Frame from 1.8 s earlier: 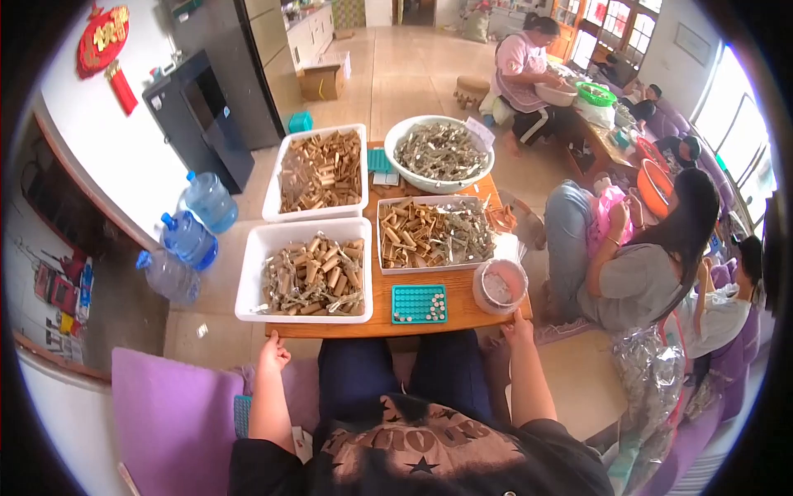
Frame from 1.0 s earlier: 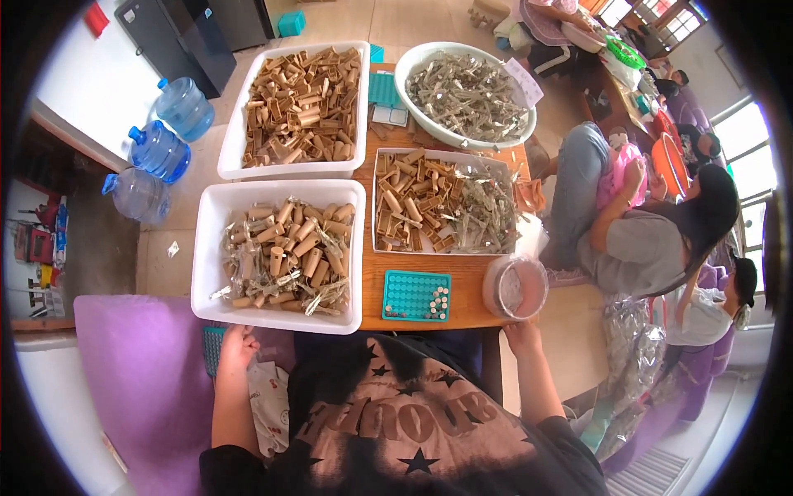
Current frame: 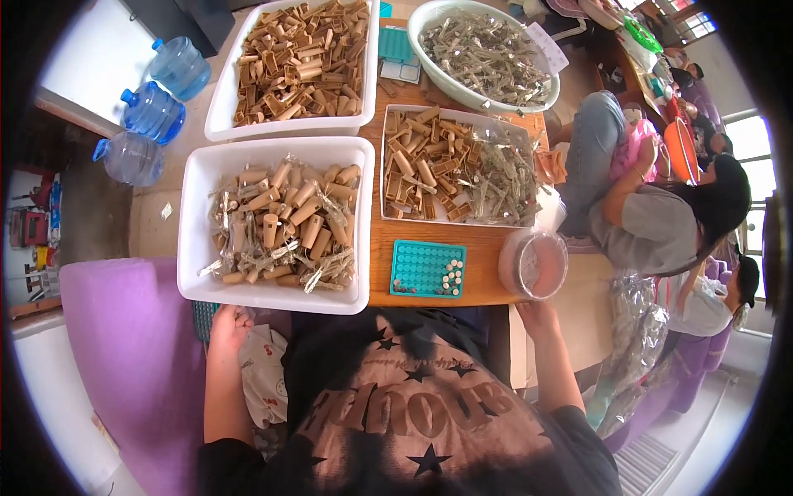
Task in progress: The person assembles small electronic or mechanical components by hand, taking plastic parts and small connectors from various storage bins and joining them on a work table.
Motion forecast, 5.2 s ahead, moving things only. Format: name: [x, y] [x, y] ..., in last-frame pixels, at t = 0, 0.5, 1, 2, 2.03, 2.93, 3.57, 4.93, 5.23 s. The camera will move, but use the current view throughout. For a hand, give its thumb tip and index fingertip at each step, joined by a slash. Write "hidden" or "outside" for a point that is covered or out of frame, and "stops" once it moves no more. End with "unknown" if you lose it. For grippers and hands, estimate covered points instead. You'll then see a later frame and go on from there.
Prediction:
brown plastic half-shell casing: hidden hidden hidden [433, 177] [435, 182] hidden hidden [416, 186] [424, 176]
small circuit board with bagged wire bundle: hidden hidden hidden [486, 184] [487, 186] [453, 203] [447, 204] [453, 199] [452, 197]
left hand: [234, 295]/[236, 297] [231, 300]/[234, 300] [228, 300]/[230, 299] [459, 188]/[459, 167] [461, 192]/[460, 170] [451, 203]/[450, 202] [442, 193]/[442, 198] [452, 197]/[450, 191] [426, 177]/[445, 168]
right hand: [533, 291]/[531, 282] [534, 294]/[532, 285] [570, 226]/[570, 212] [505, 167]/[496, 163] [498, 174]/[490, 168] [455, 204]/[452, 195] [454, 210]/[458, 199] [459, 203]/[461, 197] [463, 197]/[464, 192]

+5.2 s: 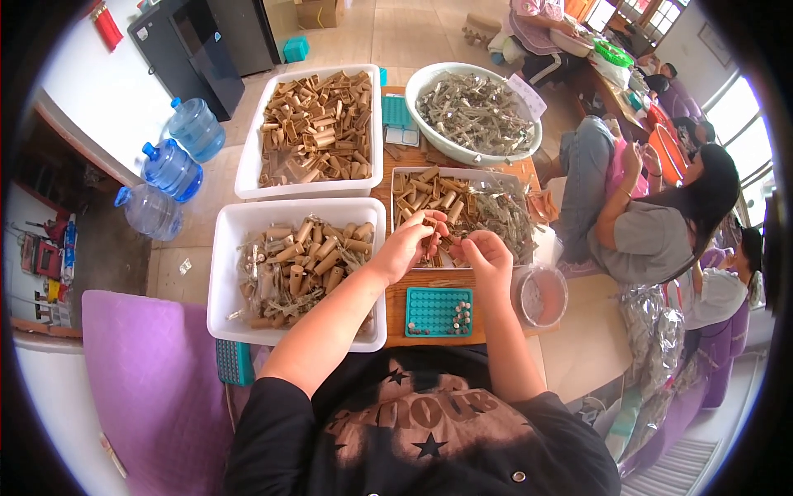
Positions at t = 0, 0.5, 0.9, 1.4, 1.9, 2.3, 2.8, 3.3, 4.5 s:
brown plastic half-shell casing: [429, 227] [445, 225] [446, 232] [443, 229] [443, 230] [445, 233] [443, 244] stops
small circuit board with bagged wire bundle: [455, 243] [445, 236] [446, 241] [442, 244] [442, 245] [443, 245] [443, 258] [440, 268] [437, 269]
left hand: [431, 227]/[446, 218] [436, 223]/[453, 211] [443, 241]/[451, 220] [444, 228]/[453, 213] [436, 221]/[450, 213] [434, 221]/[446, 218] [434, 242]/[432, 231] [442, 235]/[452, 223] [451, 240]/[458, 232]
right hand: [464, 241]/[465, 238] [451, 235]/[449, 233] [453, 239]/[455, 240] [447, 248]/[454, 227] [452, 250]/[465, 219] [451, 251]/[463, 219] [449, 256]/[454, 233] [468, 306]/[465, 298] [460, 246]/[464, 240]

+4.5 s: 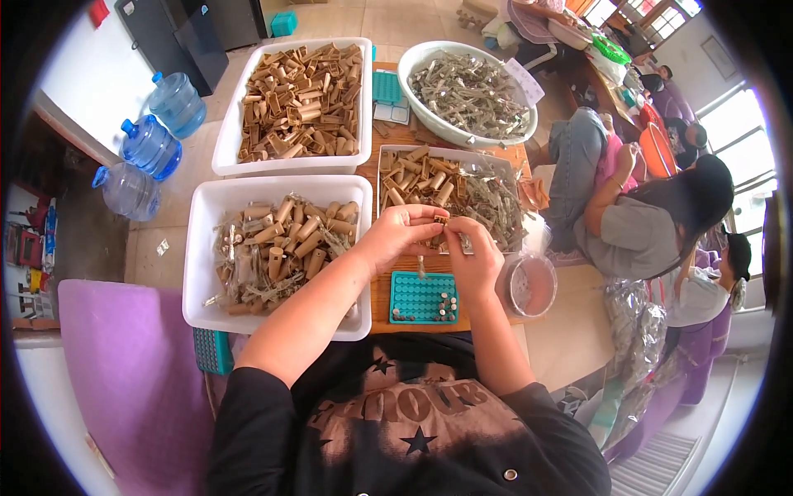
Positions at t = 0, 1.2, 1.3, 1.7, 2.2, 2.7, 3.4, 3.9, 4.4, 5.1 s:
brown plastic half-shell casing: [437, 229] [426, 228] [427, 231] [432, 229] [434, 223] [432, 222] [421, 215] [410, 195] [415, 196] [401, 186]
small circuit board with bagged wire bundle: [425, 254] [417, 256] [416, 257] [420, 255] [433, 236] [431, 235] [416, 239] [412, 208] [416, 208] [403, 199]
left hand: [441, 224]/[448, 216] [428, 217]/[437, 214] [430, 220]/[438, 215] [435, 227]/[443, 217] [434, 230]/[445, 214] [425, 212]/[436, 204] [414, 203]/[426, 197] [400, 185]/[414, 175] [402, 186]/[415, 176] [388, 178]/[400, 164]
right hand: [451, 231]/[455, 224] [449, 270]/[451, 264] [452, 246]/[456, 240] [443, 228]/[447, 221] [442, 224]/[445, 220] [446, 209]/[444, 207] [451, 263]/[451, 258] [444, 244]/[445, 239] [442, 239]/[442, 233] [432, 300]/[435, 298]

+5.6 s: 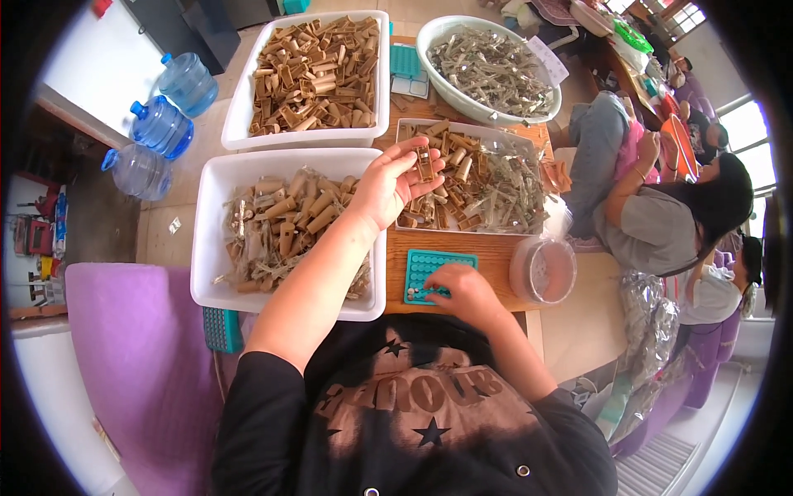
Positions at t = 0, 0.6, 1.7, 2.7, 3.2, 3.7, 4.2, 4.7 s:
brown plastic half-shell casing: [424, 164] [451, 194] [452, 200] [452, 195] hidden hidden hidden hidden
small circuit board with bagged wire bundle: [426, 177] [443, 224] [441, 229] [465, 206] [464, 211] [466, 212] [463, 222] [458, 230]
left hand: [410, 154]/[424, 141] [442, 178]/[459, 169] [448, 189]/[462, 180] [439, 180]/[451, 179] [466, 206]/[466, 197] [464, 212]/[463, 202] stops
right hand: [434, 296]/[434, 286] [468, 206]/[472, 194] [460, 226]/[464, 218] [469, 207]/[475, 206] [472, 207]/[473, 204] [469, 209]/[468, 206] [477, 204]/[474, 197] [475, 206]/[476, 200]

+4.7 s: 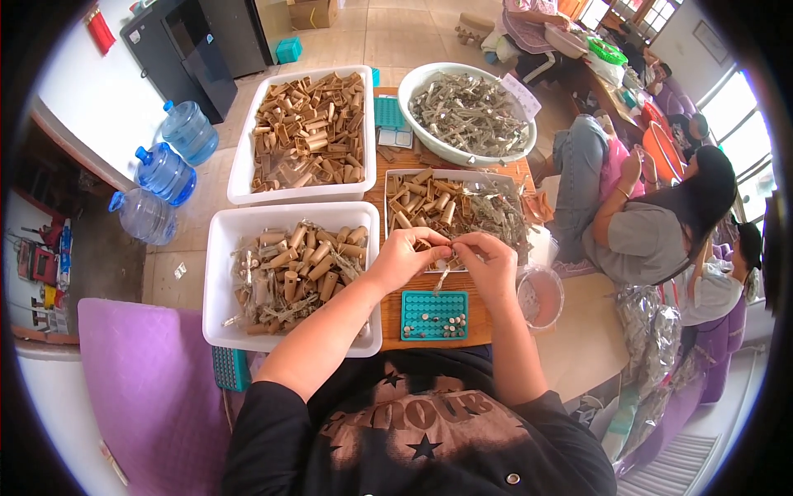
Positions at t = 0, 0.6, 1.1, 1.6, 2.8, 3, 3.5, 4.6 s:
brown plastic half-shell casing: hidden hidden [441, 229] [446, 235] [445, 236] [446, 234] [450, 240] [450, 253]
small circuit board with bagged wire bundle: [445, 269] [442, 257] [448, 246] [445, 255] [440, 259] [442, 253] [439, 263] [443, 284]
left hand: [450, 252]/[449, 247] [445, 239]/[445, 237] [435, 230]/[448, 209] [441, 245]/[452, 219] [438, 232]/[452, 215] [436, 229]/[451, 217] [443, 238]/[450, 218] [448, 248]/[461, 230]

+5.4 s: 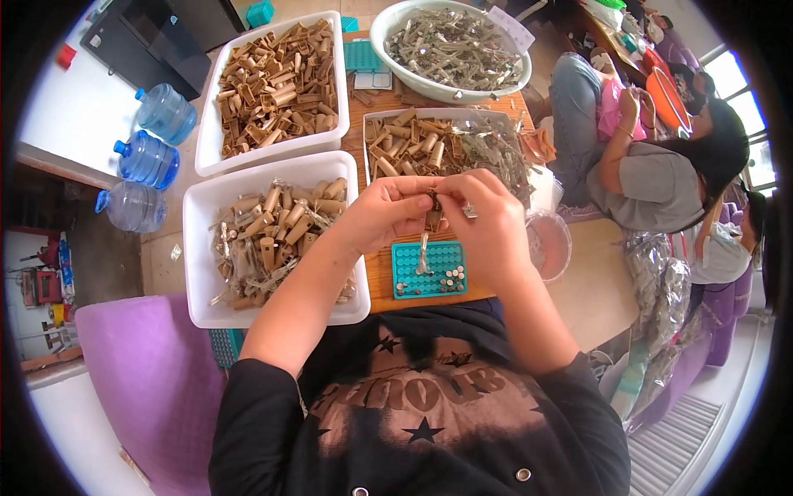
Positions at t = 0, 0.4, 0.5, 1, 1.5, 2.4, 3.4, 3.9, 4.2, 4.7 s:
brown plastic half-shell casing: [434, 210] [432, 200] [430, 199] [426, 186] [429, 191] [421, 200] [416, 199] [412, 193] [430, 190] [428, 191]
small circuit board with bagged wire bundle: [425, 248] [425, 237] [428, 238] [430, 227] [412, 233] [420, 216] [432, 220] [440, 222] [423, 228] [416, 229]
left hand: [428, 195]/[448, 182] [420, 190]/[445, 171] [419, 190]/[444, 170] [420, 188]/[438, 163] [428, 188]/[437, 171] [425, 184]/[433, 192] [428, 184]/[434, 185] [417, 173]/[438, 165] [417, 180]/[433, 155] [421, 186]/[430, 164]

